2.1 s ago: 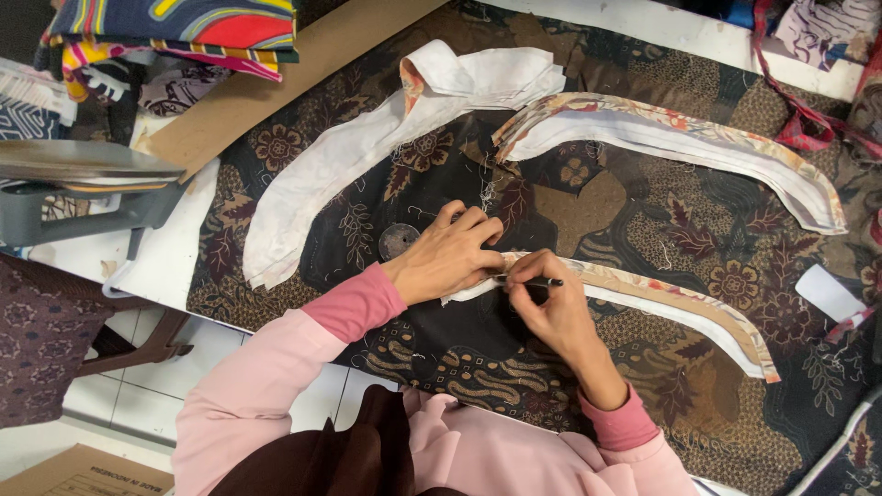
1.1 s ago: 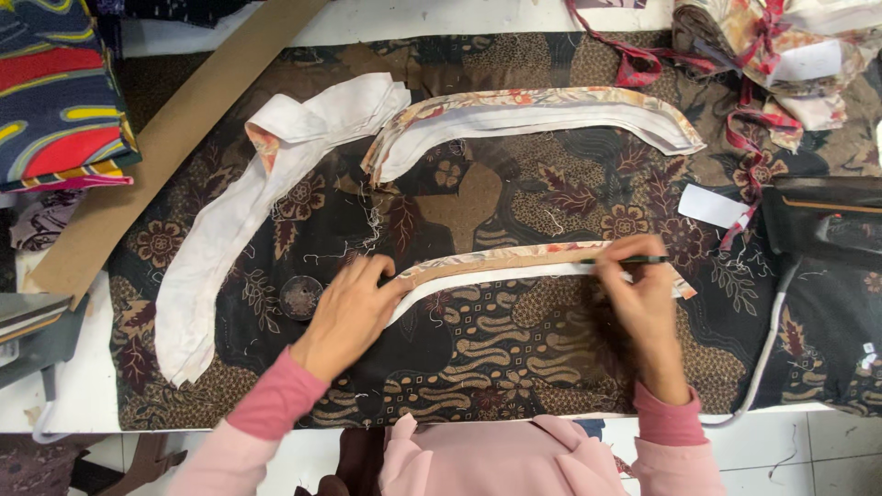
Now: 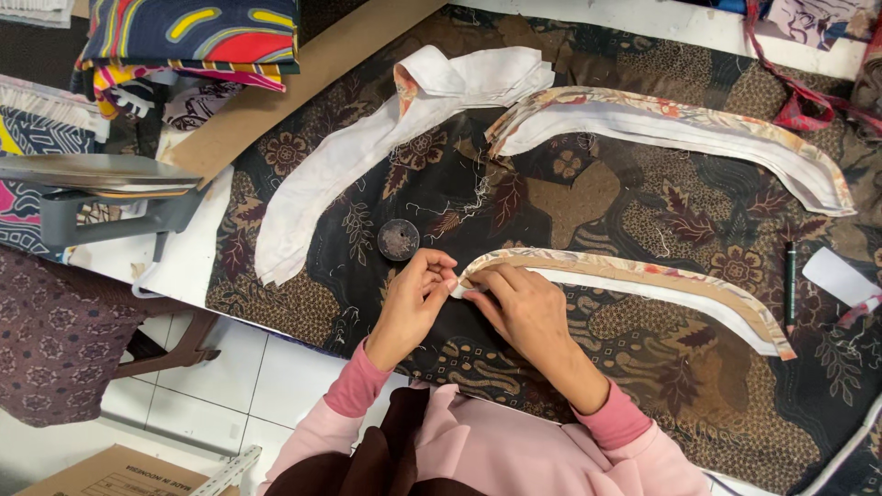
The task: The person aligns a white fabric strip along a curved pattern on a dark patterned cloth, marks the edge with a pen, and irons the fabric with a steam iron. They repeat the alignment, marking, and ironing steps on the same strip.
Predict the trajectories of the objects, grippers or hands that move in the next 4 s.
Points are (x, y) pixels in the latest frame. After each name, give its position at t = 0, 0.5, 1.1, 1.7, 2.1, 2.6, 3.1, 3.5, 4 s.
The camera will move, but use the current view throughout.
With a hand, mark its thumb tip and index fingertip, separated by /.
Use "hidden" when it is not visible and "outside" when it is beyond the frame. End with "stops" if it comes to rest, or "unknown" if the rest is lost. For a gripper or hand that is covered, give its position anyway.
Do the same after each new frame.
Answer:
curved brown cardboard template: (631, 277) (638, 279) (675, 251) (850, 253) outside (862, 249) stops
white and floral fabric strip: (627, 284) (634, 286) (601, 287) (555, 315) (529, 334) (523, 333) (529, 300) (489, 235) (499, 234)
left hand: (453, 282)/(453, 264) (458, 279)/(466, 270) (438, 272)/(447, 251) (383, 288)/(395, 271) (357, 291)/(365, 273) (358, 294)/(356, 287) (341, 297)/(343, 286) (350, 291)/(353, 287) (362, 299)/(356, 283)
right hand: (467, 297)/(477, 280) (472, 290)/(479, 279) (716, 254)/(700, 258) unknown

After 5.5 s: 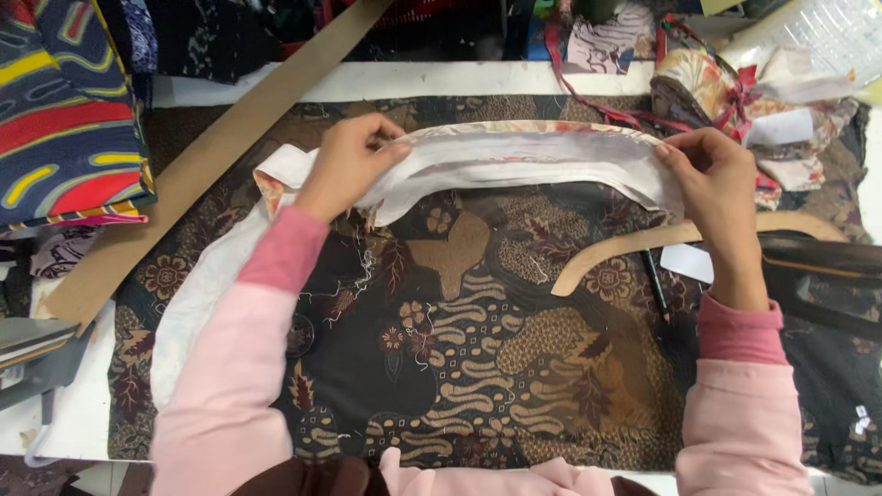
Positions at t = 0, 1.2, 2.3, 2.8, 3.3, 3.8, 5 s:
curved brown cardboard template: (689, 231) (689, 231) (689, 231) (689, 231) (700, 231) (599, 285) (513, 330)
white and floral fabric strip: (535, 142) (519, 168) stops
white and floral fabric strip: (237, 245) (248, 251) (455, 307) (523, 307) (518, 310) (505, 320) (505, 320)
left hand: (408, 151)/(400, 140) (348, 162)/(328, 110) (549, 355)/(561, 321) (463, 378)/(462, 311) (394, 322)/(381, 309) (431, 374)/(395, 316) (510, 396)/(468, 326)
right hand: (655, 148)/(659, 147) (580, 206)/(608, 146) (598, 346)/(596, 328) (671, 350)/(681, 326) (618, 249)/(597, 227) (533, 299)/(494, 289) (574, 329)/(573, 307)

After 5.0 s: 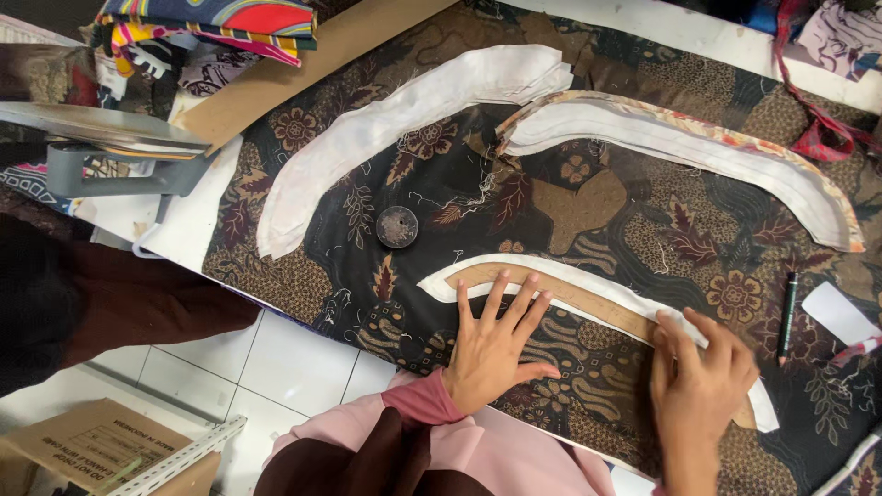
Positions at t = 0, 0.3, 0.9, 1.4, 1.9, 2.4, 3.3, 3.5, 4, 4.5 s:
left hand: (559, 374)/(546, 291) (549, 375)/(534, 292) (520, 365)/(508, 288) (521, 366)/(509, 289) (558, 368)/(541, 285) (562, 366)/(546, 285) (418, 249)/(403, 207) (515, 338)/(508, 283) (541, 372)/(530, 289) (434, 278)/(434, 244)
right hand: (651, 339)/(661, 317) (574, 371)/(628, 326) (565, 363)/(630, 326) (569, 365)/(631, 326) (608, 368)/(660, 328) (611, 370)/(663, 331) (607, 368)/(659, 329) (608, 368)/(660, 330) (605, 368)/(659, 329) (583, 367)/(640, 330)

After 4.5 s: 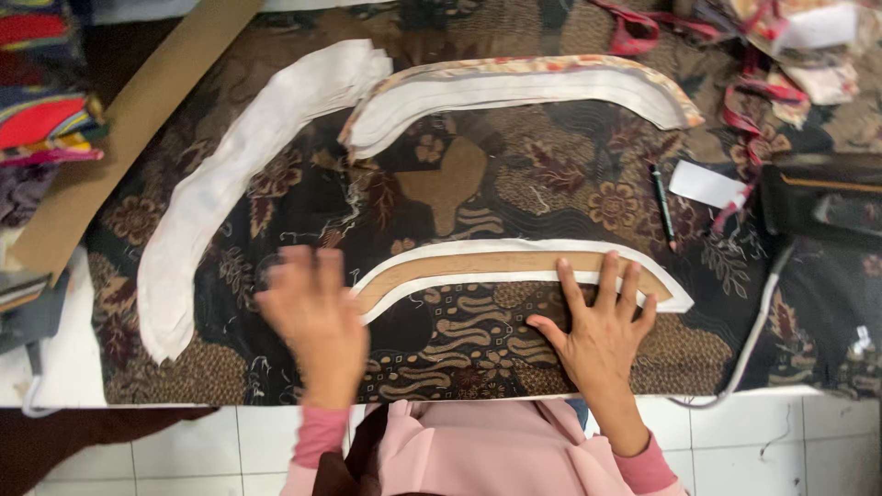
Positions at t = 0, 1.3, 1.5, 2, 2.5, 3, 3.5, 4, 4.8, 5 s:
dark grey clothes iron: (827, 200) (827, 200) (827, 200) (827, 200) (827, 200) (827, 200) (827, 200) (867, 248) (717, 349) (719, 345)
left hand: (360, 299)/(342, 269) (479, 301)/(494, 271) (496, 283)/(529, 263) (593, 269)/(597, 269) (608, 265)/(635, 252) (624, 282)/(633, 283) (623, 287)/(640, 292) (629, 292)/(646, 302) (617, 268)/(633, 251) (618, 270)/(619, 265)
right hand: (530, 317)/(564, 262) (507, 311)/(545, 259) (534, 301)/(570, 260) (634, 292)/(644, 281) (635, 297)/(648, 283) (645, 305)/(652, 295) (681, 311)/(700, 292) (855, 262)/(880, 258) (678, 326)/(718, 328) (679, 325)/(719, 329)

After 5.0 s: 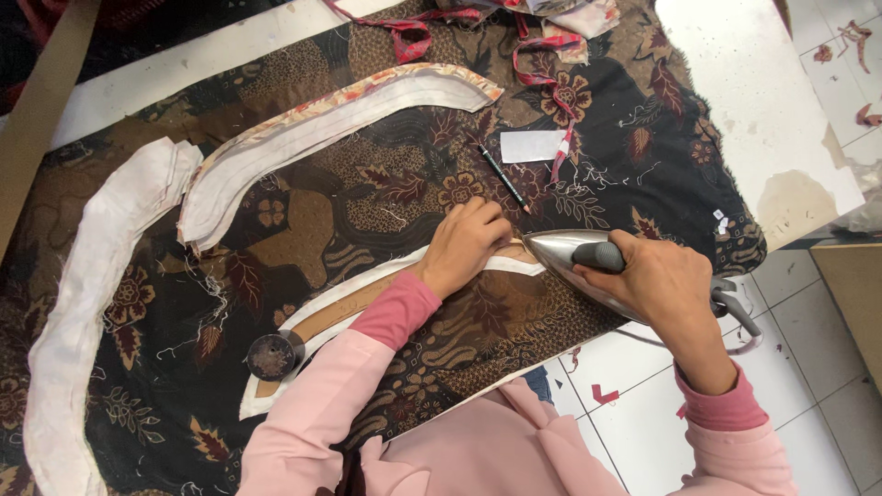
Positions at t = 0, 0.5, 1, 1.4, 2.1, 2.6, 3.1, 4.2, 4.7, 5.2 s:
dark grey clothes iron: (616, 271) (604, 257) (593, 248) (588, 244) (562, 238) (542, 231) (540, 231) (469, 238) (461, 238) (434, 243)
left hand: (508, 242)/(506, 237) (496, 243)/(496, 221) (493, 243)/(495, 235) (476, 247)/(478, 239) (449, 257)/(450, 247) (429, 265)/(426, 250) (407, 277)/(409, 271) (384, 284)/(382, 279) (368, 296)/(365, 291) (348, 305)/(338, 291)
right hand: (578, 268)/(613, 256) (569, 260)/(596, 238) (558, 251)/(582, 231) (558, 249)/(581, 229) (533, 245)/(552, 221) (515, 245)/(535, 219) (517, 245)/(536, 218) (455, 263)/(477, 234) (449, 264)/(472, 233) (424, 273)/(446, 244)

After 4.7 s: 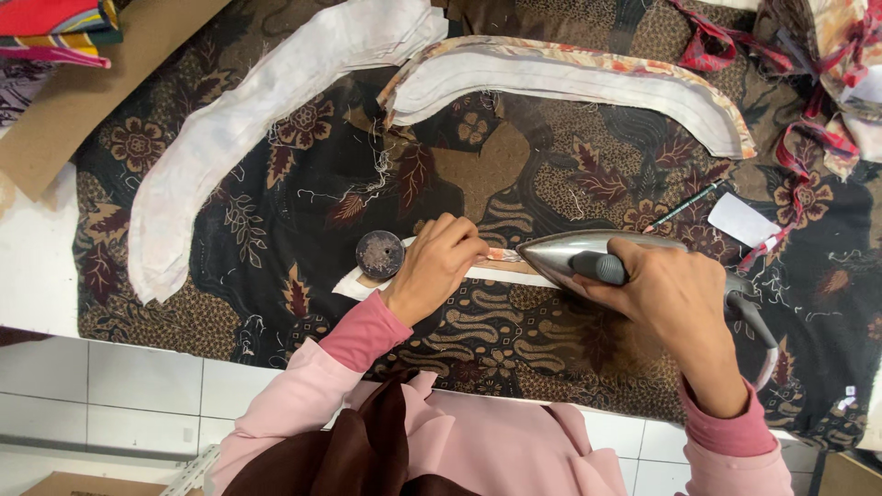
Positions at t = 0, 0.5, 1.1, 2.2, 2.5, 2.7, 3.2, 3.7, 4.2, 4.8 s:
dark grey clothes iron: (613, 267) (592, 257) (568, 245) (535, 226) (536, 226) (552, 231) (538, 222) (526, 219) (506, 211) (495, 205)
left hand: (479, 256)/(482, 251) (460, 254)/(460, 236) (450, 252)/(452, 241) (412, 255)/(407, 233) (417, 251)/(418, 237) (425, 251)/(427, 242) (423, 253)/(427, 242) (409, 252)/(405, 248) (405, 260)/(395, 240) (398, 264)/(398, 258)
right hand: (576, 279)/(615, 266) (553, 274)/(589, 261) (534, 262)/(570, 246) (499, 249)/(526, 228) (504, 249)/(529, 227) (514, 246)/(540, 221) (508, 246)/(534, 222) (494, 244)/(518, 223) (476, 243)/(495, 215) (464, 242)/(490, 211)

